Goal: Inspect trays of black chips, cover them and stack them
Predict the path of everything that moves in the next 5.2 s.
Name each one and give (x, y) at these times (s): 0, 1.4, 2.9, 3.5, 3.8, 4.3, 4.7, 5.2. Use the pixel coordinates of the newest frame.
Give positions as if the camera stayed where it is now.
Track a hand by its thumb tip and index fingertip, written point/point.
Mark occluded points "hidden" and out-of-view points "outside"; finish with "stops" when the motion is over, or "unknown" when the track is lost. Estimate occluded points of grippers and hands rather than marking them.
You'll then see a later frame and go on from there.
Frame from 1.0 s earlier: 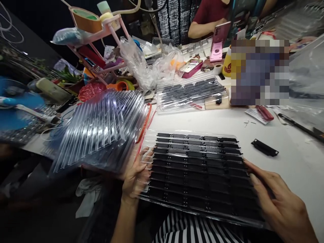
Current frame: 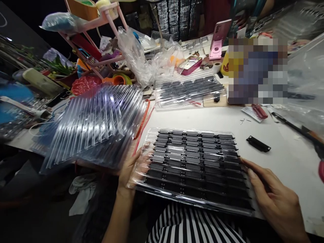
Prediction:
clear plastic tray of black chips: (191, 166) (193, 160) (192, 160) (194, 158) stops
left hand: (141, 151)/(149, 142) (144, 157)/(148, 144) (144, 166)/(142, 142) (146, 163)/(146, 143) stops
right hand: (250, 174)/(243, 160) (244, 176)/(239, 157) (258, 173)/(248, 159) (264, 192)/(255, 173) (271, 191)/(259, 171) (257, 171)/(239, 159) (253, 172)/(244, 164) (253, 174)/(246, 166)

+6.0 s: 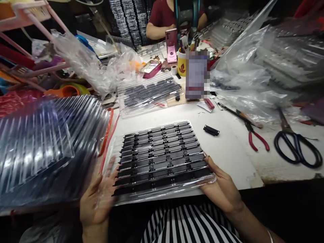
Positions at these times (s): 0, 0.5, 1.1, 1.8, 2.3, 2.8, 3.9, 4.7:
left hand: (102, 175)/(112, 157) (96, 184)/(110, 162) (102, 194)/(105, 163) (94, 193)/(102, 166) (101, 193)/(105, 165) (100, 194)/(104, 166) (104, 196)/(111, 164) (103, 181)/(109, 162)
right hand: (207, 155)/(196, 147) (208, 155)/(203, 145) (208, 156)/(201, 145) (207, 158)/(199, 147) (206, 158)/(198, 146) (205, 158)/(199, 146) (207, 157)/(200, 149) (208, 163)/(198, 150)

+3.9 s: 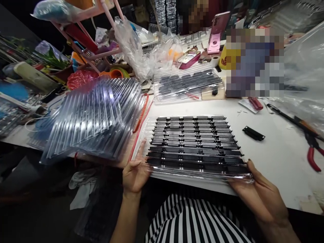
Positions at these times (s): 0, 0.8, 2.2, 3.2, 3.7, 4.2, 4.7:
clear plastic tray of black chips: (193, 144) (189, 139) (194, 141) (193, 137) (193, 139) (193, 140) (195, 137)
left hand: (141, 163)/(145, 140) (140, 152)/(143, 138) (145, 154)/(144, 140) (142, 149)/(147, 136) (147, 153)/(149, 139) stops
right hand: (246, 158)/(238, 148) (249, 163)/(238, 147) (248, 164)/(240, 150) (257, 162)/(242, 162) (251, 166)/(238, 162) (255, 166)/(243, 168) (270, 163)/(253, 172)

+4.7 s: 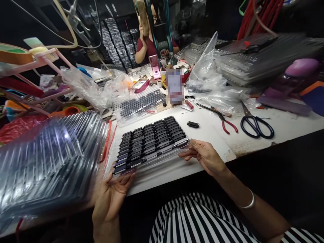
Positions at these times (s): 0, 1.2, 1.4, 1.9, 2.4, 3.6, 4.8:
clear plastic tray of black chips: (150, 142) (151, 143) (149, 150) (143, 162) (145, 167) (146, 154) (143, 151)
left hand: (115, 172)/(116, 159) (103, 169)/(115, 158) (103, 175)/(112, 162) (110, 186)/(104, 177) (119, 182)/(108, 173) (110, 162)/(106, 153) (119, 167)/(119, 157)
right hand: (191, 140)/(189, 150) (192, 140)/(186, 146) (191, 152)/(186, 160) (174, 184)/(181, 198) (175, 147)/(170, 146) (188, 150)/(185, 143) (186, 130)/(185, 128)

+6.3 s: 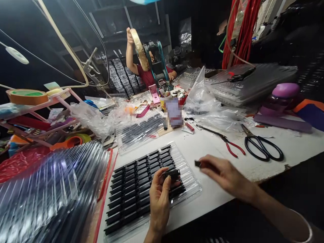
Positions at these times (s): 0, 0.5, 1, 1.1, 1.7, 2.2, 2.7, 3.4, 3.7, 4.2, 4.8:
black connector chip: (172, 175) (171, 175) (170, 175) (169, 175) (172, 177) (182, 186) (179, 177) (181, 178) (179, 178) (176, 173) (179, 172)
orange utility knife: (204, 165) (182, 179) (181, 179) (180, 179) (188, 182) (196, 184) (206, 164) (211, 169) stops
left hand: (169, 176)/(168, 169) (169, 178)/(168, 170) (169, 176)/(169, 170) (170, 177)/(169, 172) (171, 181)/(169, 171) (179, 188)/(183, 183) (183, 189)/(178, 166) (184, 189)/(179, 167) (182, 189)/(177, 168) (181, 184)/(173, 165) (186, 183)/(176, 164)
right hand: (203, 168)/(200, 166) (179, 184)/(181, 185) (176, 183)/(180, 183) (175, 183)/(180, 184) (181, 183)/(184, 189) (192, 188)/(183, 183) (207, 165)/(204, 164) (199, 144)/(195, 144) (185, 135)/(185, 131) (183, 146)/(179, 147) (180, 162)/(180, 164)

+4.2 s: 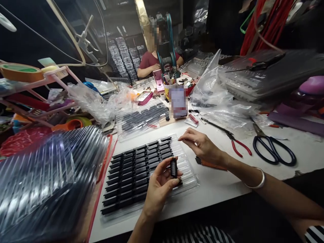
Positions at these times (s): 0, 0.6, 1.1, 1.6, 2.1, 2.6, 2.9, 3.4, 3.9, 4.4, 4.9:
black connector chip: (174, 168) (177, 167) (178, 170) (177, 172) (174, 168) (186, 184) (182, 181) (178, 177) stops
small black connector cover: (202, 157) (202, 157) (202, 157) (202, 157) (199, 152) (197, 148) (193, 150) (182, 179) (180, 179) (181, 173) (180, 174)
left hand: (179, 179)/(172, 158) (184, 179)/(175, 158) (185, 179)/(176, 159) (184, 177)/(175, 161) (178, 178)/(173, 160) (191, 202)/(186, 173) (185, 198)/(183, 170) (180, 193)/(176, 166) (182, 193)/(177, 166) (182, 190)/(177, 165) (183, 190)/(178, 164)
right hand: (184, 140)/(180, 141) (179, 157)/(180, 159) (180, 160)/(175, 164) (183, 170)/(171, 163) (198, 154)/(202, 152) (195, 149)/(196, 144) (193, 154)/(191, 147) (185, 186)/(181, 170) (185, 185)/(178, 167) stops

